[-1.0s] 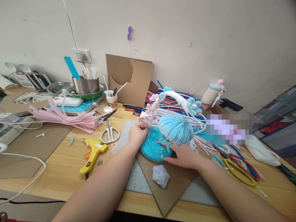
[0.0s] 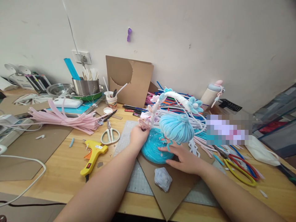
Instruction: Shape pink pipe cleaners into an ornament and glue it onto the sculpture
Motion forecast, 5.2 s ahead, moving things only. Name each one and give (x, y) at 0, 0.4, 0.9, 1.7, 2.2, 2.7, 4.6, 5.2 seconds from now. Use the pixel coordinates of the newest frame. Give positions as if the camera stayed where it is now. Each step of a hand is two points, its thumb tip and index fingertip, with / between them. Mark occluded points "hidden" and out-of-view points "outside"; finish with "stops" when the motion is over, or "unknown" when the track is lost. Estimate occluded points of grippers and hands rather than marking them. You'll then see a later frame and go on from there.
blue pipe cleaner sculpture with white arch: (166, 129) (167, 129) (168, 131) (168, 131) (167, 130) (167, 130) (167, 130) (161, 124)
brown cardboard work sheet: (173, 182) (173, 182) (173, 182) (173, 182) (173, 182) (173, 182) (179, 172) (174, 168)
white wavy pipe cleaner ornament: (194, 148) (194, 148) (194, 148) (194, 148) (194, 148) (194, 148) (194, 148) (198, 153)
left hand: (149, 130)/(148, 130) (149, 129)/(148, 129) (149, 129)/(148, 129) (150, 129)/(149, 129) (149, 129)/(148, 128) (150, 130)/(148, 129) (149, 158)/(150, 145) (142, 146)/(143, 136)

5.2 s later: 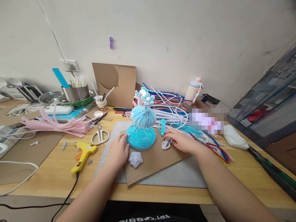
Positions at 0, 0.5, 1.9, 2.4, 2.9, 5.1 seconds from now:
blue pipe cleaner sculpture with white arch: (142, 122) (144, 124) (148, 126) stops
yellow hot glue gun: (85, 153) (85, 153) (84, 153) (84, 155) (116, 151) (121, 154)
white wavy pipe cleaner ornament: (167, 144) (157, 150) (165, 152) stops
left hand: (127, 144)/(129, 135) (131, 146)/(134, 139) (86, 161)/(83, 158) (85, 163)/(79, 171) (114, 168)/(111, 164) (120, 169)/(116, 170)
right hand: (174, 141)/(163, 141) (165, 146)/(160, 143) (158, 126)/(158, 127) unknown

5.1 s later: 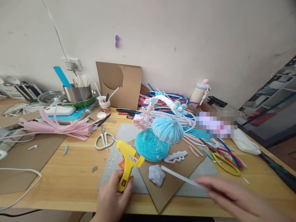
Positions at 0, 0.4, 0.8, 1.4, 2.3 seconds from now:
long translucent glue stick: (185, 179) (158, 179) (156, 178) (160, 177) (156, 175)
left hand: (130, 178)/(126, 178) (128, 180)/(123, 183) (127, 178)/(122, 179) (128, 178)/(124, 180) (131, 182)/(126, 184)
right hand: (202, 196)/(190, 184) (169, 192)/(159, 188) (167, 190)/(158, 187) (171, 186)/(161, 179) (159, 178)/(162, 189)

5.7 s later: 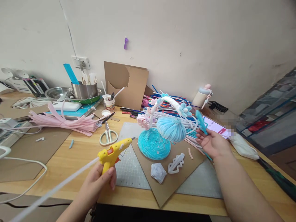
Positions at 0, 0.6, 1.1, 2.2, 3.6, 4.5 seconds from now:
yellow hot glue gun: (111, 155) (118, 175) (124, 175) (114, 154) (130, 150) (130, 150)
long translucent glue stick: (53, 191) (63, 184) (73, 184) (88, 195) (148, 164) (148, 164)
blue wavy pipe cleaner ornament: (202, 123) (188, 158) (190, 163) (183, 172) (157, 170) (162, 177)
left hand: (116, 167)/(115, 180) (118, 175)/(128, 186) (133, 179)/(137, 195) (119, 159)/(113, 154) (158, 172)/(154, 172) (165, 183)/(163, 182)
right hand: (203, 126)/(201, 131) (182, 169)/(179, 166) (176, 170)/(172, 171) (177, 183)/(174, 185) (161, 176)/(158, 179) (162, 179)/(159, 182)

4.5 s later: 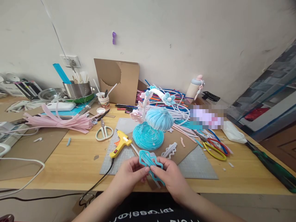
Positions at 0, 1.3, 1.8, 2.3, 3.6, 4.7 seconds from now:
blue wavy pipe cleaner ornament: (151, 163) (151, 180) (146, 174) (145, 177) (150, 172) (152, 175)
left hand: (153, 168)/(152, 168) (150, 165)/(147, 169) (147, 159)/(150, 161) (150, 164)/(152, 167) (153, 173)/(154, 174) (155, 167)/(152, 171)
right hand: (150, 165)/(148, 168) (149, 159)/(149, 162) (148, 160)/(147, 160) (149, 162)/(148, 163) (154, 156)/(155, 159) (153, 155)/(153, 158)

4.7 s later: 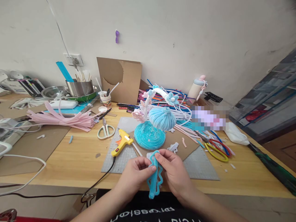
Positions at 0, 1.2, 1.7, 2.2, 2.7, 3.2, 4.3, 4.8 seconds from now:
blue wavy pipe cleaner ornament: (154, 174) (149, 159) (141, 158) (145, 160) (145, 163) (147, 165) (145, 161) (144, 159)
left hand: (157, 166)/(154, 170) (144, 160)/(142, 145) (138, 148)/(134, 154) (143, 153)/(140, 152) (147, 157)/(143, 160) (141, 157)/(138, 159) (144, 156)/(140, 159) (142, 154)/(138, 158)
right hand: (155, 154)/(155, 157) (153, 159)/(154, 168) (149, 160)/(147, 162) (147, 160)/(147, 164) (145, 165)/(146, 172) (152, 156)/(146, 172) (152, 157)/(155, 163) (152, 159)/(155, 164)

